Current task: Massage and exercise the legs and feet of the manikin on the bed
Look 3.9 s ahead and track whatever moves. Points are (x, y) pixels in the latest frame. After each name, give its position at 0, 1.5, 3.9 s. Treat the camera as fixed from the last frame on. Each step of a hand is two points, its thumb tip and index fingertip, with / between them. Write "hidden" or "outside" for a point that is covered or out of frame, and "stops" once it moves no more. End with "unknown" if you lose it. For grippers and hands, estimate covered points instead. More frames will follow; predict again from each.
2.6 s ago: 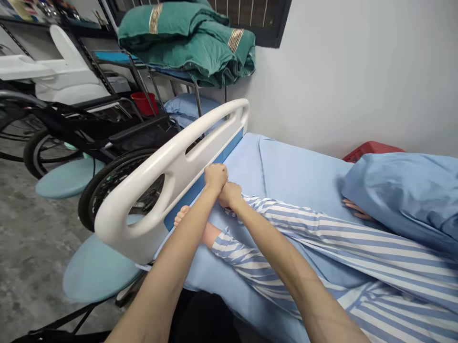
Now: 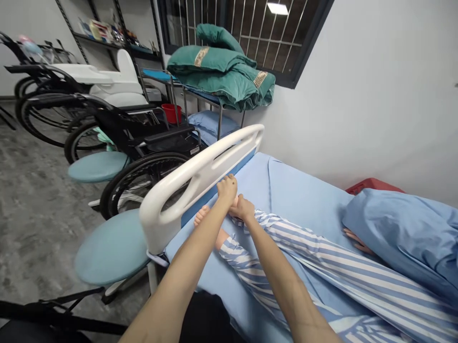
left hand: (232, 179)/(230, 176) (218, 201)/(216, 202) (218, 203)/(214, 205)
right hand: (228, 207)/(237, 201) (223, 250)/(225, 235) (224, 249)/(226, 232)

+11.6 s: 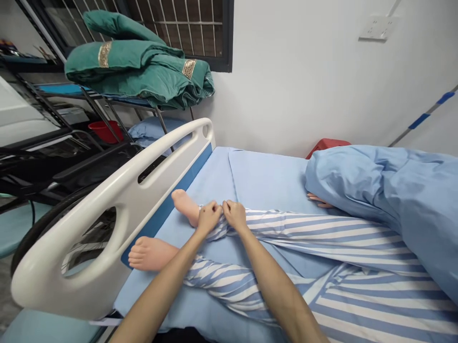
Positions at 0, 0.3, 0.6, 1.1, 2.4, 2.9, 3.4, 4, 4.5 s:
left hand: (220, 205)/(217, 211) (224, 190)/(226, 199) (226, 201)/(229, 209) (226, 210)/(228, 220) (226, 206)/(228, 218) (232, 204)/(235, 213) (235, 207)/(236, 219) (244, 191)/(247, 204) (249, 203)/(250, 217)
right hand: (224, 202)/(224, 211) (229, 196)/(228, 210) (227, 194)/(227, 208) (232, 199)/(229, 210) (230, 205)/(228, 215) (236, 203)/(234, 215) (246, 190)/(248, 205) (253, 207)/(251, 220) (266, 190)/(269, 204)

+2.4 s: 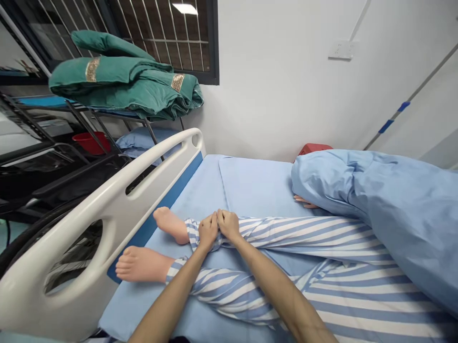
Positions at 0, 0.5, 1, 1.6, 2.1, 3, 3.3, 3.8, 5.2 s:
left hand: (215, 215)/(217, 226) (222, 212)/(225, 221) (224, 215)/(225, 227) (232, 199)/(235, 211) (237, 210)/(238, 223) (251, 196)/(255, 210) (254, 208)/(256, 219) (253, 212)/(250, 225) (275, 211)/(274, 222)
right hand: (219, 213)/(218, 224) (224, 211)/(223, 223) (233, 198)/(236, 212) (240, 214)/(240, 227) (251, 197)/(255, 210) (260, 208)/(258, 221) (260, 207)/(259, 219) (277, 201)/(281, 214) (305, 206)/(307, 219)

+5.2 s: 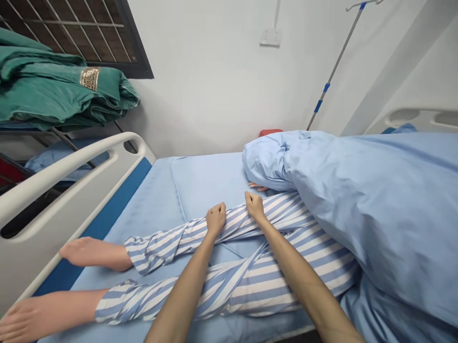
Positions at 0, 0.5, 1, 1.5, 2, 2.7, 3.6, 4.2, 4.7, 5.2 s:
left hand: (222, 205)/(221, 216) (241, 193)/(245, 204) (243, 199)/(244, 210) (249, 193)/(248, 205) (256, 194)/(258, 199) (232, 200)/(231, 212) (157, 223)/(160, 226) (120, 218)/(132, 225) (151, 226)/(158, 231) (136, 219)/(144, 221)
right hand: (246, 193)/(250, 205) (249, 191)/(251, 203) (253, 180)/(253, 192) (262, 185)/(262, 197) (260, 188)/(259, 198) (273, 185)/(277, 193) (169, 207)/(183, 216) (146, 226)/(148, 239) (150, 217)/(154, 228) (155, 220)/(162, 232)

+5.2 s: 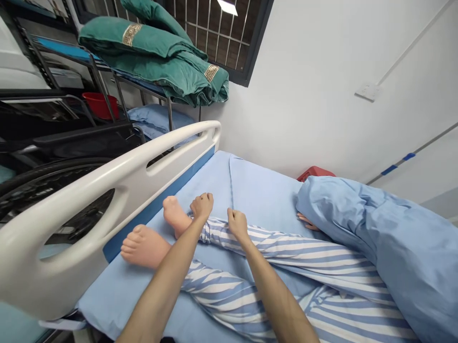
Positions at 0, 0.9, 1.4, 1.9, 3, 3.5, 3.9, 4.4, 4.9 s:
left hand: (207, 195)/(207, 199) (217, 213)/(211, 215) (219, 212)/(211, 218) (243, 216)/(242, 226) (266, 205)/(264, 216) (261, 223)/(259, 231) (261, 224)/(260, 233) (282, 214)/(282, 231) (287, 227)/(284, 235)
right hand: (228, 206)/(231, 219) (251, 199)/(256, 212) (247, 213)/(249, 226) (255, 211)/(254, 224) (271, 214)/(270, 228) (275, 212)/(276, 226) (296, 221)/(300, 235) (300, 220)/(301, 233) (300, 219)/(303, 234)

